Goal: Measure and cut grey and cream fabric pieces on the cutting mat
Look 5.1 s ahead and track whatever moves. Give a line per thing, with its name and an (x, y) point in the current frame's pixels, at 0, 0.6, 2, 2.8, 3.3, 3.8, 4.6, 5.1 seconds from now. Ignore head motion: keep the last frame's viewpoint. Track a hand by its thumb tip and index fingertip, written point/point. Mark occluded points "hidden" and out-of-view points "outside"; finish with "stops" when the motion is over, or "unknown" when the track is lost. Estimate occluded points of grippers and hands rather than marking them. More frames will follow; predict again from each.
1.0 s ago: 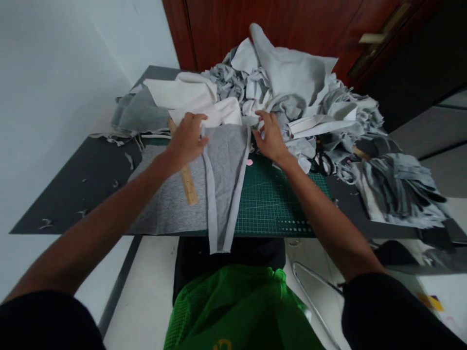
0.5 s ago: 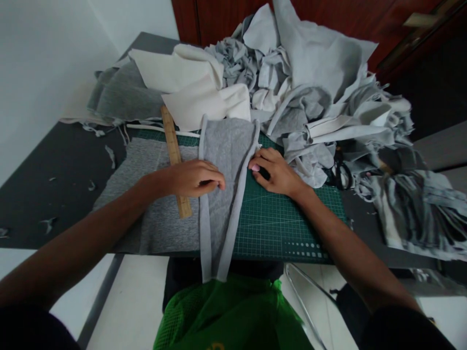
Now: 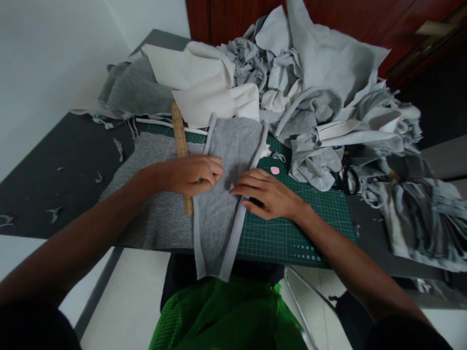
left hand: (216, 184)/(199, 192) (221, 176)/(208, 182) (176, 159)/(194, 158) (181, 150)/(199, 144) (190, 146)/(190, 142) (183, 141)/(194, 135) (171, 124)/(176, 123) (220, 171)/(224, 177)
right hand: (243, 202)/(231, 196) (253, 195)/(259, 200) (267, 171)/(270, 170) (274, 165)/(259, 161) (269, 160)/(270, 160) (276, 160)/(272, 159) (277, 161)/(270, 158) (252, 194)/(239, 192)

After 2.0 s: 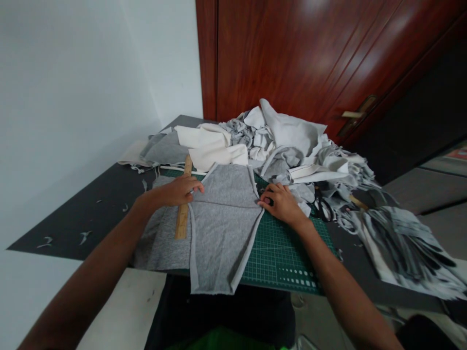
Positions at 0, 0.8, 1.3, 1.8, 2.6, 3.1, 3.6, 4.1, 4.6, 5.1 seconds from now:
wooden ruler: (183, 206) (183, 206) (183, 206) (183, 206) (183, 206) (183, 206) (183, 206) (175, 194) (170, 197) (170, 197)
left hand: (188, 194)/(201, 193) (192, 187)/(206, 183) (198, 185)/(198, 182) (194, 181)/(202, 177) (188, 170)/(191, 170) (220, 200)/(223, 206) (200, 230)/(220, 218) (165, 241)/(189, 230) (184, 253)/(206, 244) (181, 262)/(196, 245)
right hand: (258, 203)/(261, 202) (263, 198)/(251, 195) (260, 195)/(260, 195) (265, 194)/(262, 193) (264, 194)/(258, 191) (244, 218)/(234, 217) (241, 245)/(223, 229) (288, 263)/(270, 245) (282, 264)/(276, 235) (241, 275)/(229, 262)

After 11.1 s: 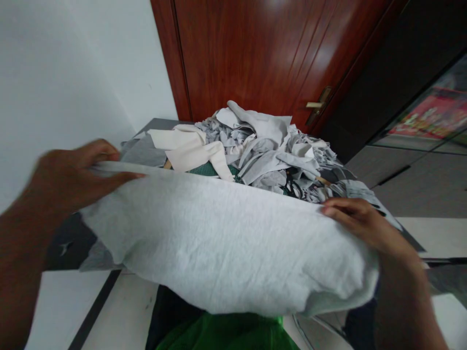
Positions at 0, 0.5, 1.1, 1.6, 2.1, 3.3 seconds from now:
large light grey fabric sheet: (226, 243) (228, 226) (224, 231) (235, 227) (233, 226) (217, 236)
wooden ruler: (167, 166) (167, 166) (167, 166) (167, 166) (167, 166) (157, 186)
rectangular grey fabric panel: (98, 257) (98, 257) (98, 257) (98, 257) (98, 257) (145, 205)
left hand: (146, 166)/(128, 160) (204, 192)/(216, 186) (217, 214)/(222, 199) (224, 191)/(226, 178) (219, 194)/(222, 182) (157, 201)/(149, 200)
right hand: (316, 211)/(315, 217) (279, 189)/(278, 192) (266, 192)/(262, 188) (269, 175)/(271, 174) (275, 177)/(275, 176) (241, 207)/(237, 210)

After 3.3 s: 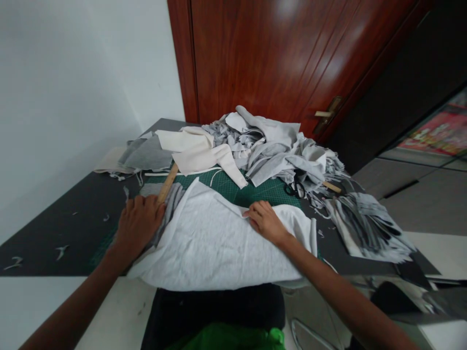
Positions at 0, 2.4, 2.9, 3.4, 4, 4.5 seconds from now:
grey fabric piece with curled edges: (271, 165) (271, 165) (271, 165) (271, 165) (281, 146) (273, 160)
large light grey fabric sheet: (223, 245) outside (211, 314) (218, 253) (217, 244) (218, 241)
wooden ruler: (165, 189) hidden hidden (145, 140) (207, 205) (203, 201)
rectangular grey fabric panel: (152, 209) (122, 231) stops
right hand: (249, 215)/(244, 218) outside unknown

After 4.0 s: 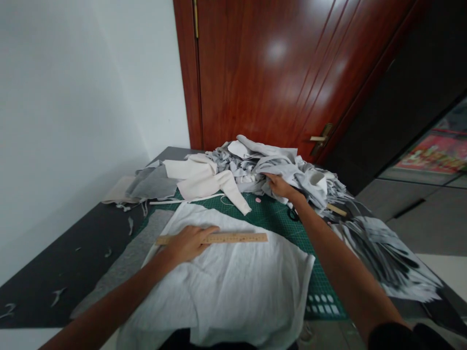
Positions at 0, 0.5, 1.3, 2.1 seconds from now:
grey fabric piece with curled edges: (283, 172) (277, 186) stops
large light grey fabric sheet: (223, 280) (223, 275) (215, 265) (219, 271)
wooden ruler: (213, 238) (213, 237) (205, 198) (203, 214)
left hand: (205, 241)/(216, 230) (209, 241)/(214, 234) (195, 209)/(194, 209) (206, 219)/(205, 213)
right hand: (267, 182)/(257, 178) (260, 199)/(258, 200) (247, 208)/(245, 207) (263, 206)/(263, 208)

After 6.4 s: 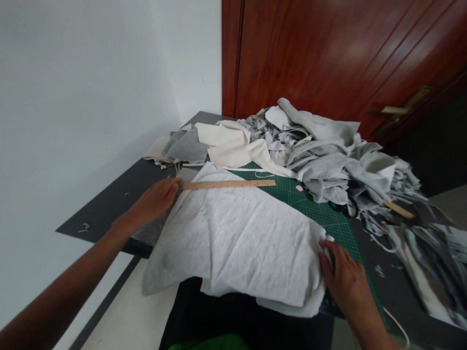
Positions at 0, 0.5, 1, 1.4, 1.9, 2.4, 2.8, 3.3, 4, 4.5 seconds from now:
large light grey fabric sheet: (237, 238) (270, 245) (257, 243) (250, 242) (240, 240) (232, 239) stops
wooden ruler: (228, 184) (228, 184) (237, 187) (237, 185) (213, 183) (198, 182) (216, 182) (264, 197) (240, 185) (243, 181)
rectangular grey fabric panel: (162, 216) (175, 213) (135, 204) stops
left hand: (178, 184)/(186, 178) (176, 194)/(182, 182) (201, 194)/(211, 180) (247, 202)/(253, 192) (224, 199)/(233, 189) (212, 199)/(218, 181) (207, 184)/(210, 181) (248, 201)/(254, 197) (223, 190)/(224, 188) (214, 182)/(220, 177)
right hand: (322, 253)/(321, 245) (345, 218)/(342, 218) (353, 221)/(348, 216) (279, 196)/(277, 185) (297, 191)/(291, 182) (305, 182)/(299, 178) (305, 185)/(300, 183) (305, 186)/(299, 184) (259, 207)/(256, 200) (272, 199)/(269, 194)

